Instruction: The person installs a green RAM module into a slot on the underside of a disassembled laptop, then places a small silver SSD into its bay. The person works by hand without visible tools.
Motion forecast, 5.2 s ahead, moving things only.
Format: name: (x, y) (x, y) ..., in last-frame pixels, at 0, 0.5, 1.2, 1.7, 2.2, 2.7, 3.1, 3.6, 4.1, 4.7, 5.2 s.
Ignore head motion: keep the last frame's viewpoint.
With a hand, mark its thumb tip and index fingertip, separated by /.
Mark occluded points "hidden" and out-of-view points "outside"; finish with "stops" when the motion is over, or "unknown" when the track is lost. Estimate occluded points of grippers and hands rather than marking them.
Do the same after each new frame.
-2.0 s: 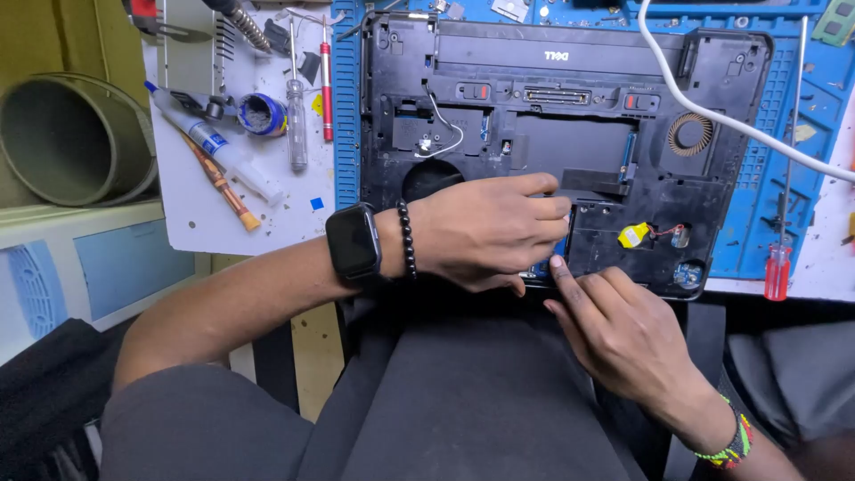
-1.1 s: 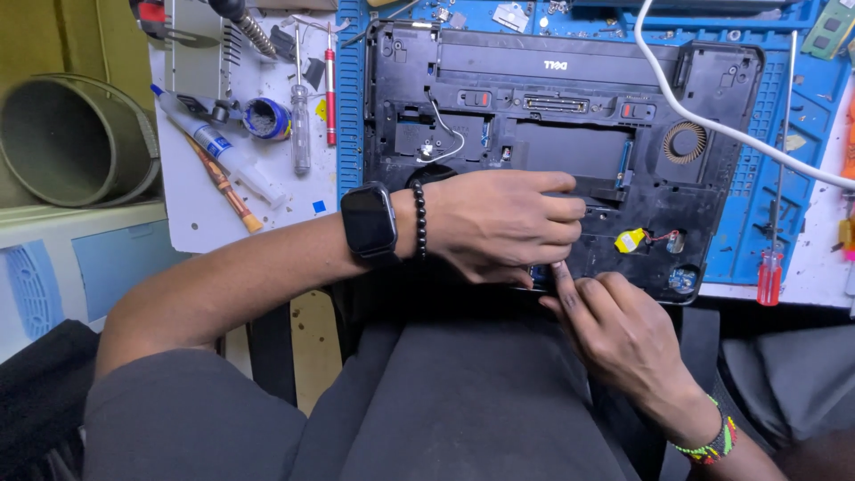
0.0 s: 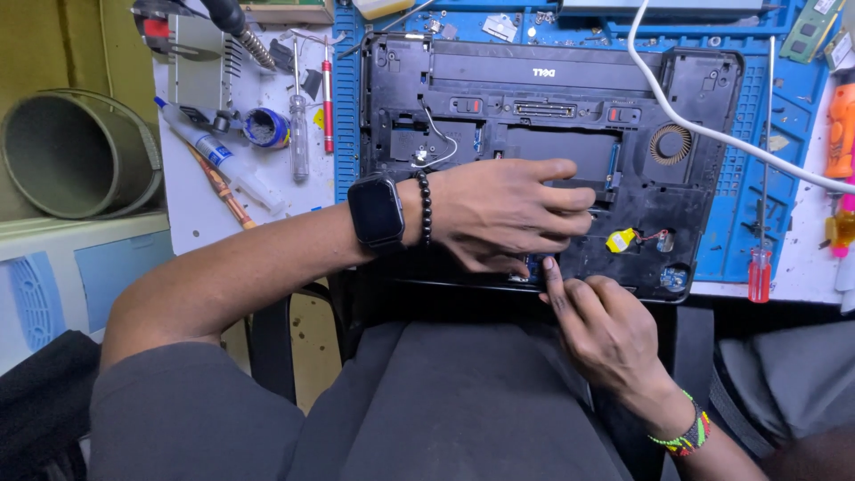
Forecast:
left hand: (525, 261)/(552, 230) (537, 274)/(540, 231) (540, 267)/(526, 220) (555, 268)/(560, 221) (538, 230)/(569, 217) (540, 210)/(570, 219) (544, 208)/(556, 212) (478, 197)/(487, 200) (519, 271)/(522, 232) (543, 231)/(543, 218) (558, 224)/(561, 221)
right hand: (544, 294)/(546, 262) (549, 294)/(559, 266) (534, 311)/(546, 273) (542, 302)/(556, 265) (545, 298)/(555, 267) (546, 290)/(549, 274) (541, 289)/(547, 277) (535, 290)/(544, 282) (530, 291)/(537, 266) (536, 304)/(542, 274) (537, 302)/(539, 272)

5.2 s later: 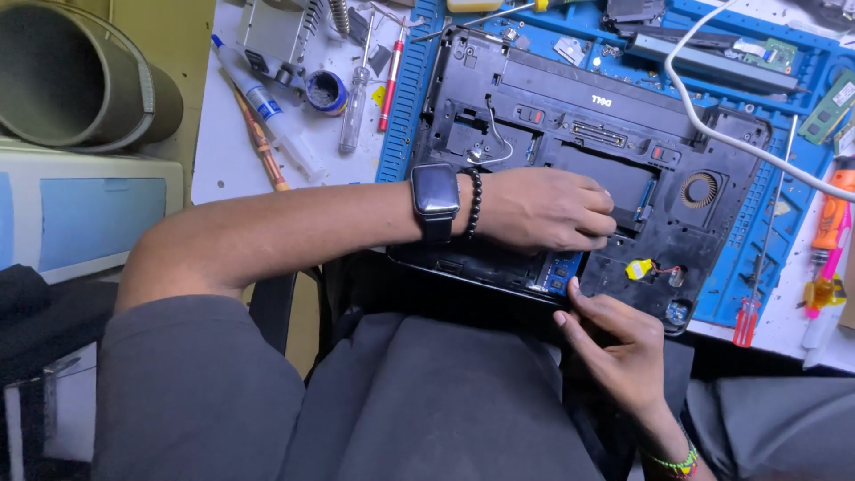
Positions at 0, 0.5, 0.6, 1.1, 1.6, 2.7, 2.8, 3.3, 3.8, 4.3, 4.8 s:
green RAM module: (830, 110) (830, 110) (830, 110) (830, 110) (830, 110) (830, 110) (830, 110) (835, 104) (826, 112) (832, 105) outside
left hand: (593, 243)/(594, 241) (592, 241)/(593, 240) (588, 238)/(590, 238) (595, 248)/(566, 240) (581, 246)/(554, 234) (512, 259)/(541, 255) (507, 255)/(563, 262) (493, 242)/(541, 242) (459, 222)/(490, 217) (442, 235)/(473, 229) (426, 251)/(450, 243)
right hand: (558, 313)/(564, 285) (568, 309)/(572, 284) (573, 299)/(574, 279) (552, 312)/(567, 282) (553, 310)/(566, 281) (628, 303)/(648, 275) (705, 273)/(725, 254) (827, 103)/(853, 97) (817, 101)/outside (849, 94)/outside outside

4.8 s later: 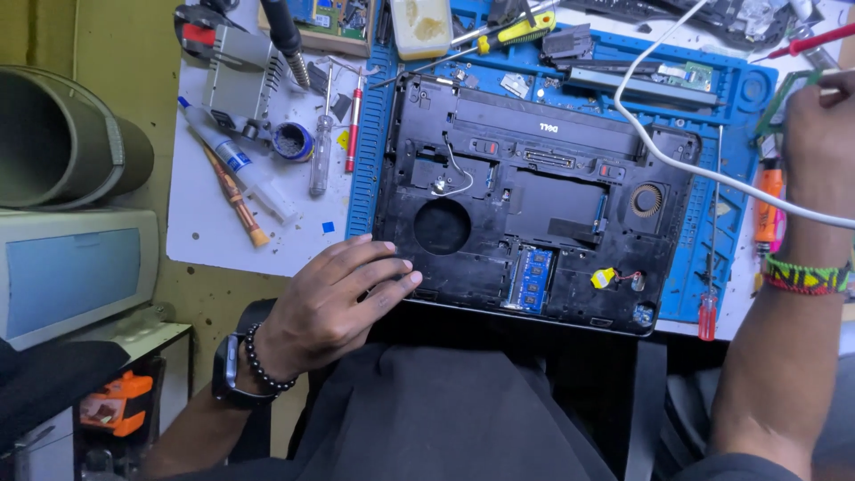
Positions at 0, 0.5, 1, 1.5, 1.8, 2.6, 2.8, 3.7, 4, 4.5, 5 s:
green RAM module: (780, 106) (664, 269) (576, 313) (580, 300) (549, 283) (531, 276) stops
left hand: (397, 286)/(417, 276) (491, 317)/(504, 294) (546, 330)/(564, 315) (582, 332)/(577, 327) (525, 296)/(523, 292) (507, 282)/(512, 273) (508, 282)/(512, 273) (506, 284)/(509, 276) (506, 284)/(509, 274) (505, 284)/(510, 274) (508, 277)/(514, 266)
right hand: (811, 90)/(814, 89) (683, 262)/(688, 235) (593, 322)/(611, 303) (579, 303)/(586, 279) (562, 287)/(583, 254) (541, 280)/(553, 247) stops

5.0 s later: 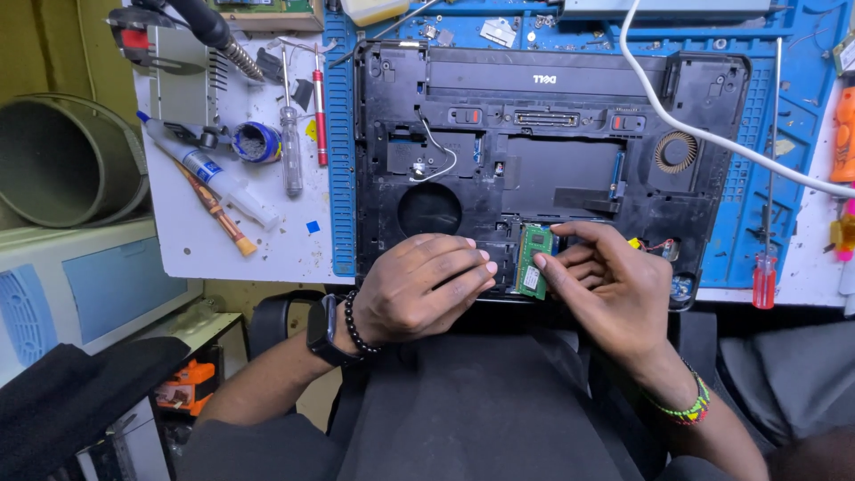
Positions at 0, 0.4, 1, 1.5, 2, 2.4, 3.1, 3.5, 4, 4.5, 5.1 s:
left hand: (494, 274)/(502, 259) (491, 281)/(499, 267) (490, 280)/(498, 265) (485, 280)/(496, 264) (482, 278)/(494, 264) (476, 277)/(493, 259) (486, 285)/(495, 266) (491, 285)/(495, 273) stops

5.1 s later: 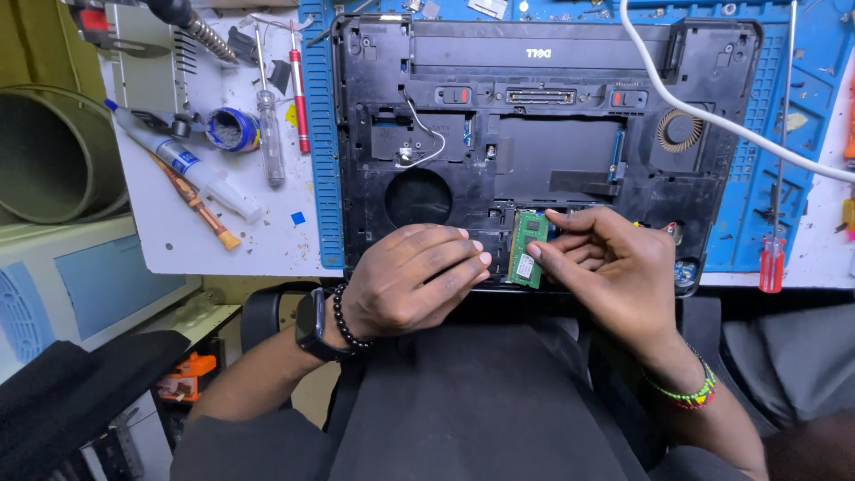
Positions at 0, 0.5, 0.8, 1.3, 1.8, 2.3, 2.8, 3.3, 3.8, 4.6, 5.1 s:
green RAM module: (528, 249) (531, 245) (533, 246) (535, 247) (536, 248) (541, 246) (541, 246) (561, 242) (545, 237) (538, 250) (529, 248)
left hand: (491, 272)/(497, 259) (500, 281)/(497, 269) (508, 293)/(498, 285) (511, 289)/(495, 286) (511, 296)/(493, 288) (510, 297)/(498, 286) (511, 298)/(499, 284) (529, 290)/(520, 279) (528, 290)/(519, 286) (525, 294)/(510, 293) (515, 294)/(497, 300)
right hand: (544, 247)/(554, 208) (534, 237)/(550, 226) (535, 243)/(552, 222) (536, 245)/(546, 216) (540, 246)/(553, 214) (545, 245)/(557, 214) (543, 247)/(552, 216) (567, 245)/(581, 209) (555, 241)/(570, 211) (545, 239)/(555, 217) (533, 238)/(547, 217)

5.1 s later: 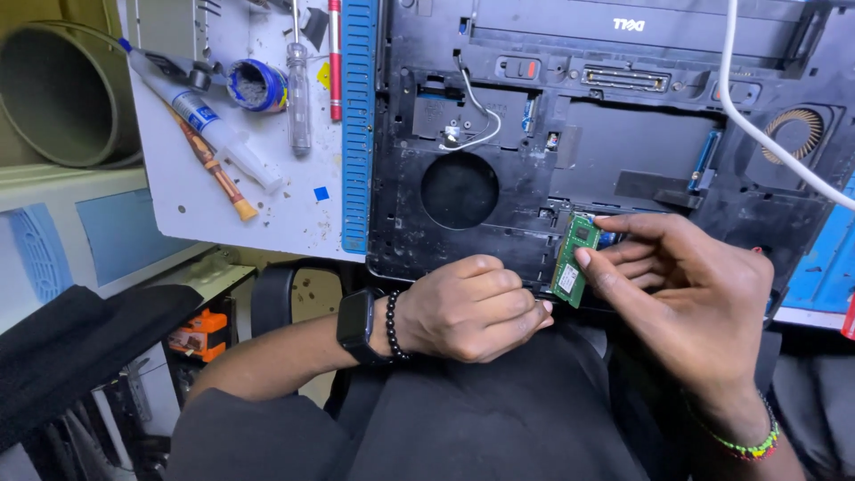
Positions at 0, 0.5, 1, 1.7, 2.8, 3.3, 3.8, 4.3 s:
left hand: (553, 311)/(530, 313) (541, 313)/(518, 317) (542, 312)/(512, 318) stops
right hand: (581, 248)/(601, 225) (577, 253)/(603, 224) (577, 249)/(607, 222) (582, 254)/(609, 226) (596, 255)/(615, 230) (583, 258)/(613, 229) (588, 247)/(615, 222) (590, 246)/(620, 227)

